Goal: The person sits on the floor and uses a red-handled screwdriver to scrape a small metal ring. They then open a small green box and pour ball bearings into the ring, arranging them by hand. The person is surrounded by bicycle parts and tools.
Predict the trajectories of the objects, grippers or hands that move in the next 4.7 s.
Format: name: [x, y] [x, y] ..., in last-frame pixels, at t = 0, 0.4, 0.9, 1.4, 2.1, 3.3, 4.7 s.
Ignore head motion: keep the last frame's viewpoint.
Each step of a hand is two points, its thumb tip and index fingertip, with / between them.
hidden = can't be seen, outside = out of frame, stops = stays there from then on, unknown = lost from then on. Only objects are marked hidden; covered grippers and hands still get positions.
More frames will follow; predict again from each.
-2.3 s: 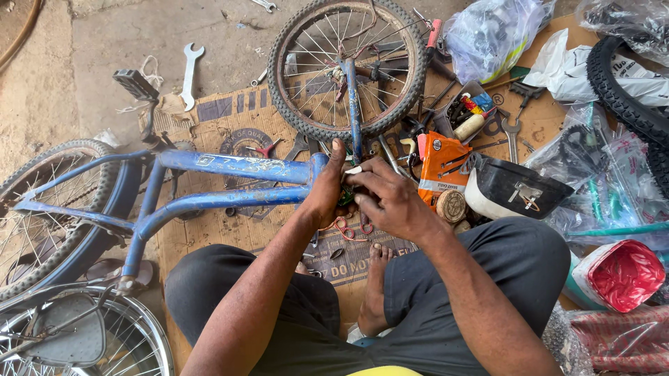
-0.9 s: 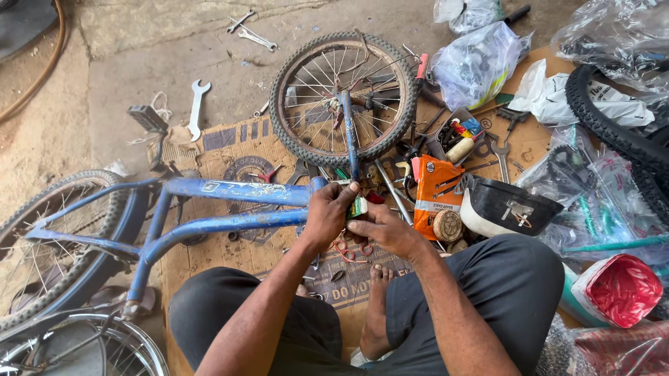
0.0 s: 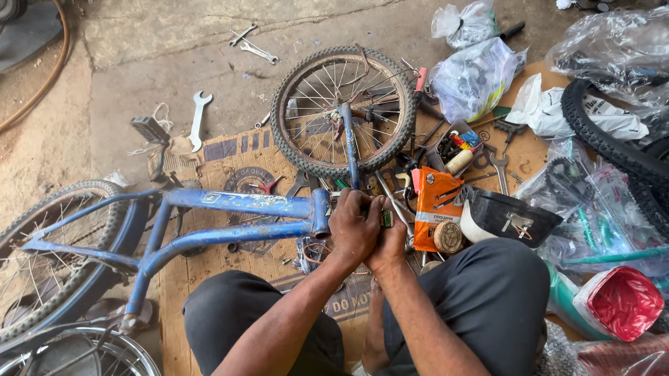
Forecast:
small green box: [385, 218] [385, 219] [370, 203] [381, 213] [394, 227] hidden [350, 295]
left hand: [379, 197]/[366, 205] [384, 197]/[369, 204] [358, 178]/[356, 194] [381, 191]/[367, 198] [401, 236]/[405, 208] [382, 205]/[381, 203] [371, 212]/[361, 212]
right hand: [391, 199]/[374, 199] [387, 202]/[371, 202] [390, 197]/[373, 192] [388, 198]/[366, 193] [383, 212]/[373, 212] [365, 216]/[360, 210] [419, 193]/[380, 186]

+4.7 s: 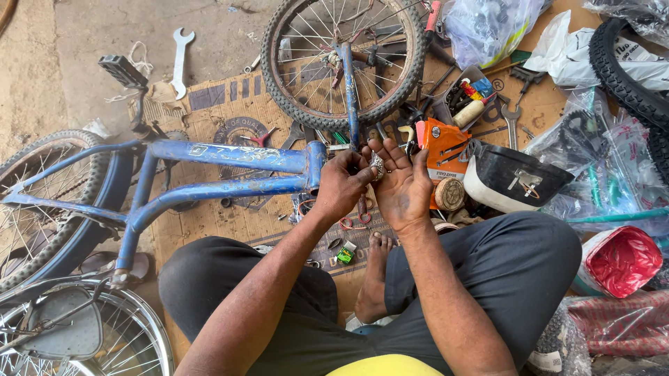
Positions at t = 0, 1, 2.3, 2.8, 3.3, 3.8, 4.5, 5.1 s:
small clear plastic packet: [376, 167] [373, 166] [370, 167] [373, 169] [374, 173] [375, 175] [373, 180] [372, 180]
bunch of steel ball bearings: [376, 168] [373, 168] [371, 173] [374, 172] [374, 174] [377, 180] [373, 184] [373, 184]
left hand: [374, 171]/[363, 170] [375, 173]/[376, 162] [372, 165]/[372, 164] [367, 160]/[365, 157] [385, 178]/[380, 168] [374, 184]/[374, 166] [375, 188]/[371, 165] [371, 176]/[370, 169]
right hand: [427, 150]/[385, 142] [388, 165]/[388, 157] [380, 173]/[382, 169] [384, 180]/[385, 170] [392, 168]/[388, 164] [385, 174]/[381, 172] [385, 172]/[378, 175] [381, 176]/[376, 176]

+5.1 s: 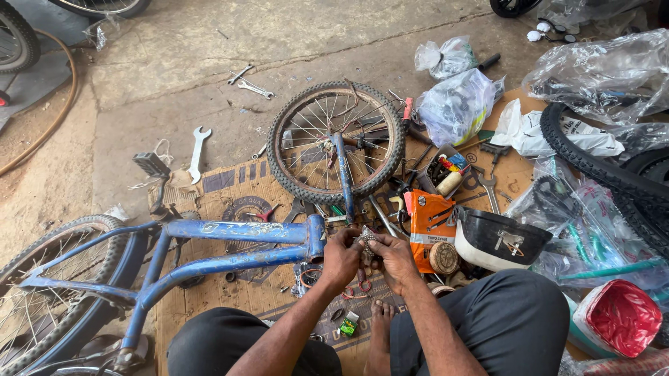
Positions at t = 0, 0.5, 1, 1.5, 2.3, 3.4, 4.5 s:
small clear plastic packet: [364, 243] [394, 220] [387, 224] [387, 218] [379, 244] [382, 265] hidden
bunch of steel ball bearings: [365, 248] [378, 244] [391, 240] [390, 237] hidden hidden [381, 236]
left hand: [362, 240]/[361, 234] [361, 245]/[361, 243] [315, 307]/[315, 305] [347, 280]/[351, 275] [339, 283]/[339, 269] [348, 288]/[344, 267] [354, 231]/[366, 235]
right hand: [372, 240]/[368, 239] [396, 224]/[394, 226] [393, 219]/[390, 220] [392, 217]/[389, 220] [382, 246]/[381, 247] [383, 263]/[386, 258] [391, 219]/[374, 216]

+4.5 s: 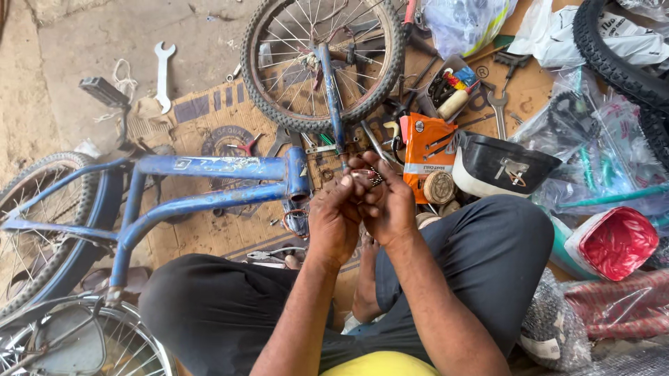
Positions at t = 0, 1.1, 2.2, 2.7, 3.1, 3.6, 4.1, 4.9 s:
bunch of steel ball bearings: [375, 179] hidden [360, 178] [353, 182] [353, 181] [351, 180] [351, 172] [353, 181]
reddish metal bearing ring: [358, 182] [335, 170] [335, 180] [343, 174] [343, 174] [345, 175] [346, 172] [338, 169]
left hand: [343, 175]/[357, 180] [352, 165]/[339, 170] [326, 178]/[333, 182] [332, 169]/[338, 175] [336, 168]/[342, 175] [342, 171]/[346, 176] [344, 176]/[344, 175] [329, 163]/[338, 167]
right hand: [388, 159]/[368, 155] [374, 160]/[338, 156] [377, 161]/[359, 158] [365, 164]/[354, 158] [377, 166]/[349, 160] [373, 163]/[344, 157] [371, 156]/[352, 150] [371, 162]/[350, 158]

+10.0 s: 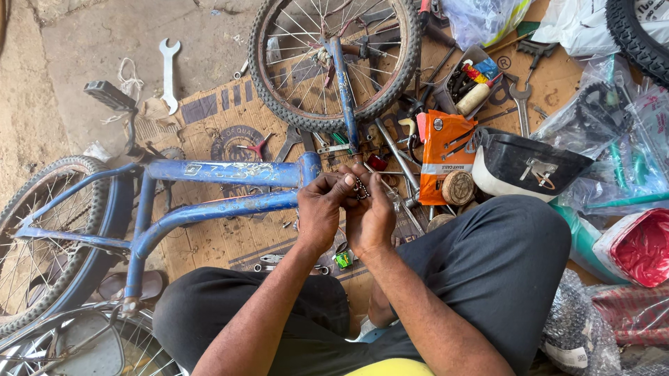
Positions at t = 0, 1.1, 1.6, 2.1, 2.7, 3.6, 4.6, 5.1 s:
bunch of steel ball bearings: [361, 190] [364, 195] [360, 193] [360, 194] [365, 188] [357, 192] [373, 188] [453, 161]
left hand: [351, 178]/[351, 185] [344, 178]/[351, 186] [353, 180]/[351, 190] [356, 181]/[356, 192] [355, 181]/[355, 188] [350, 176]/[348, 184] [344, 178]/[350, 180] [370, 215]/[371, 222]
right hand: [381, 176]/[355, 167] [386, 175]/[367, 169] [388, 178]/[356, 170] [384, 176]/[351, 167] [395, 171]/[367, 168] [380, 174]/[352, 168] [403, 167]/[380, 169] [491, 146]/[470, 142]

